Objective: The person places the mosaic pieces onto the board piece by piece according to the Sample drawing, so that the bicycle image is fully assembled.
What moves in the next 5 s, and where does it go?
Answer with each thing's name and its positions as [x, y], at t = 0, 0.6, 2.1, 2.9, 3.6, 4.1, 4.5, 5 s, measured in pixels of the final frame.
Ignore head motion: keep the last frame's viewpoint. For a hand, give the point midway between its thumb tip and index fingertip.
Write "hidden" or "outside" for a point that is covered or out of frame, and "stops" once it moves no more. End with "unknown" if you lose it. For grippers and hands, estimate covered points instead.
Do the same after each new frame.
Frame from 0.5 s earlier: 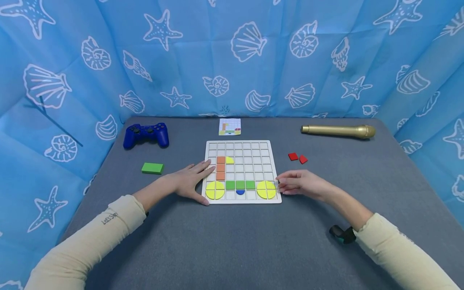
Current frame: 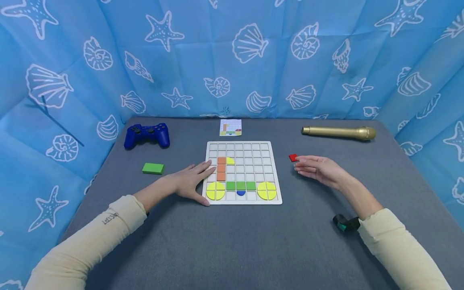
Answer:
red quarter-circle mosaic piece: [304, 161] [304, 161] [304, 156] [284, 162] [266, 170] [262, 175] stops
right hand: [303, 159] [315, 151] [305, 155] [289, 161] [271, 168] [266, 172] stops

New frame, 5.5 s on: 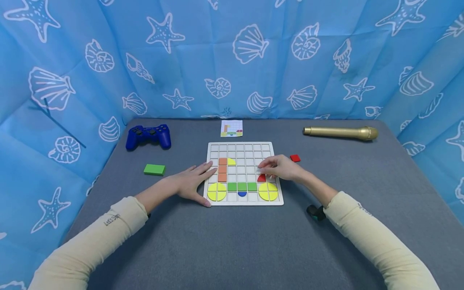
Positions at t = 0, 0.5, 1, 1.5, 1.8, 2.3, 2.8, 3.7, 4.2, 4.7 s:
red square mosaic piece: [295, 158] [295, 158] [295, 158] [295, 158] [295, 158] [294, 161] [296, 161] [287, 164] [275, 172] [270, 176]
right hand: [264, 170] [269, 162] [286, 142] [296, 139] [295, 143] [298, 155] [297, 158] [292, 162] [280, 171] [275, 175]

